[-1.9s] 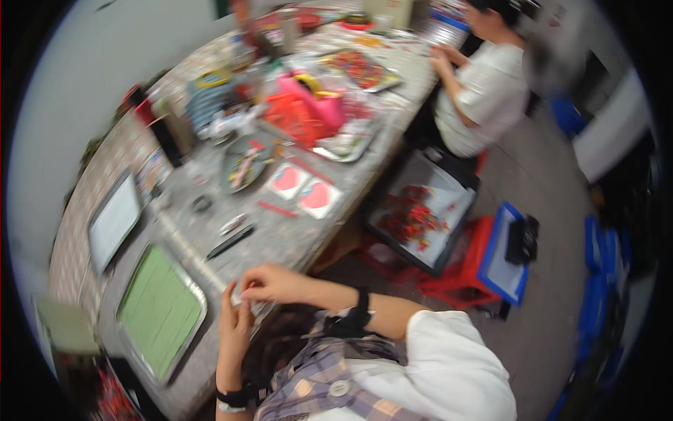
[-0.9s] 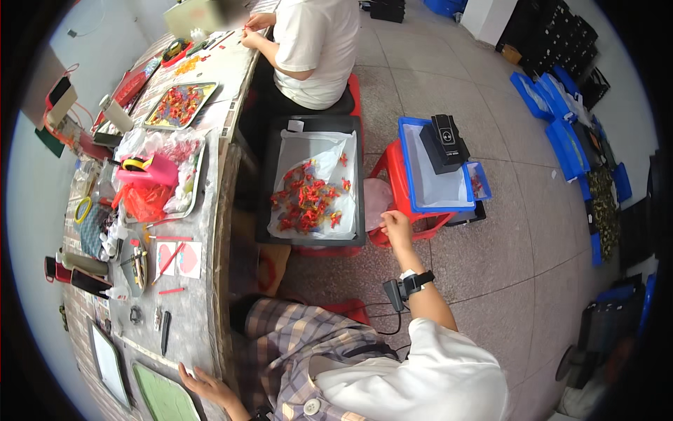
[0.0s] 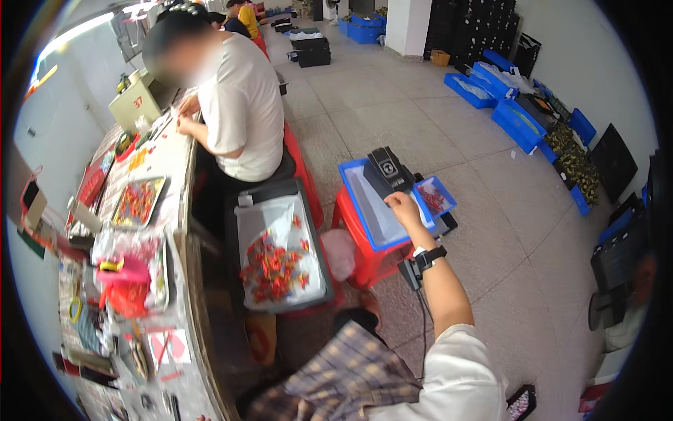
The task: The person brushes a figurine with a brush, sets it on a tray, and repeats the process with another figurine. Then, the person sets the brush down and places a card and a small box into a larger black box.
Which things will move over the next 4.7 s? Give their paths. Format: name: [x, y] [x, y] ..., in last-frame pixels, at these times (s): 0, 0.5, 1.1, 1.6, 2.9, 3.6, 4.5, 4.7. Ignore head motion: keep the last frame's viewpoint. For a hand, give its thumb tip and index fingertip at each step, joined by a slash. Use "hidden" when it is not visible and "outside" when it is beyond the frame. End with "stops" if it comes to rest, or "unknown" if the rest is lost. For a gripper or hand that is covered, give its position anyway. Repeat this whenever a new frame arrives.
black cardboard box with flip lid: [387, 173] [385, 186] [394, 180] [383, 202] [380, 166] stops
left hand: outside/[207, 419] [333, 265]/[337, 261] [382, 202]/[388, 194] [385, 219]/[389, 215] [366, 167]/[372, 162] [352, 157]/[351, 158] [355, 160]/[350, 163] [354, 160]/[349, 163]
right hand: [388, 198]/[387, 201] [362, 158]/[374, 164] [422, 204]/[424, 200] [395, 207]/[394, 208] [379, 215]/[370, 213] [373, 229]/[371, 212] [365, 227]/[366, 214] [362, 223]/[367, 211]

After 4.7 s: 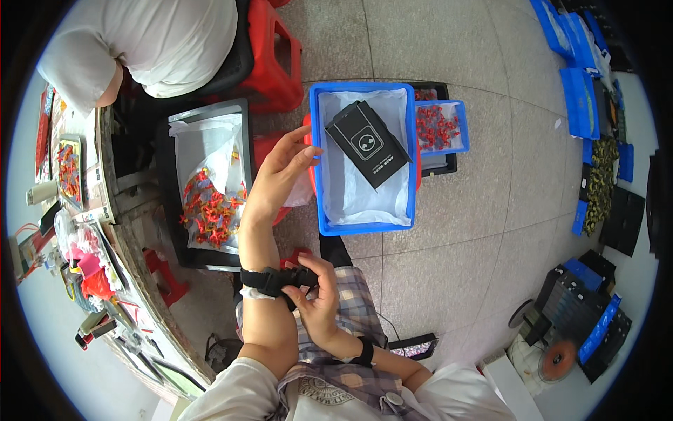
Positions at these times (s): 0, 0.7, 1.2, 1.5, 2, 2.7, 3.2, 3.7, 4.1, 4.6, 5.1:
black cardboard box with flip lid: [367, 144] [368, 144] [367, 134] [381, 139] [373, 152] [357, 152] [359, 151] [369, 147] [370, 146] [368, 145] [365, 136]
left hand: [311, 148]/[311, 129] [335, 139]/[324, 127] [366, 173]/[363, 155] [346, 124]/[351, 133] [364, 127]/[354, 115] [342, 121]/[345, 115] [357, 136]/[348, 126] [381, 252]/[386, 240] [398, 278]/[408, 262] [396, 297]/[407, 272] [394, 304]/[409, 279]
right hand: [285, 283]/[300, 260] [366, 207]/[369, 191] [382, 175]/[392, 159] [393, 199]/[387, 189] [409, 232]/[404, 228] [404, 244]/[399, 239] [411, 216]/[403, 211] [414, 198]/[402, 186] [419, 201]/[403, 186] [420, 200]/[404, 184] [441, 200]/[433, 176]

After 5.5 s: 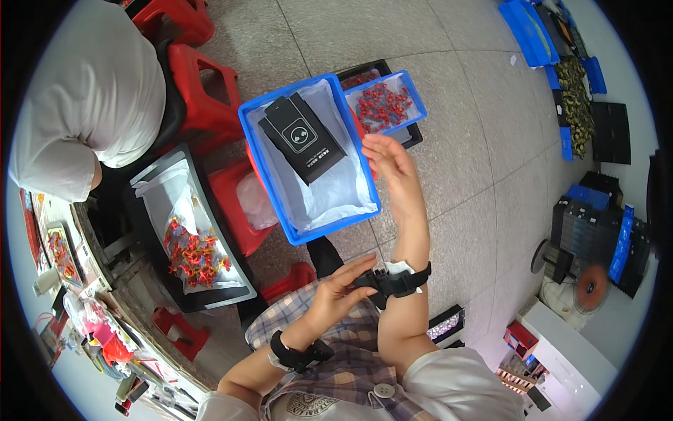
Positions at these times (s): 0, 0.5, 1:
left hand: [373, 293]/[375, 262] [323, 223]/[308, 191] [267, 146]/[269, 136]
right hand: [376, 156]/[367, 137] [306, 95]/[312, 85] [324, 158]/[320, 151]

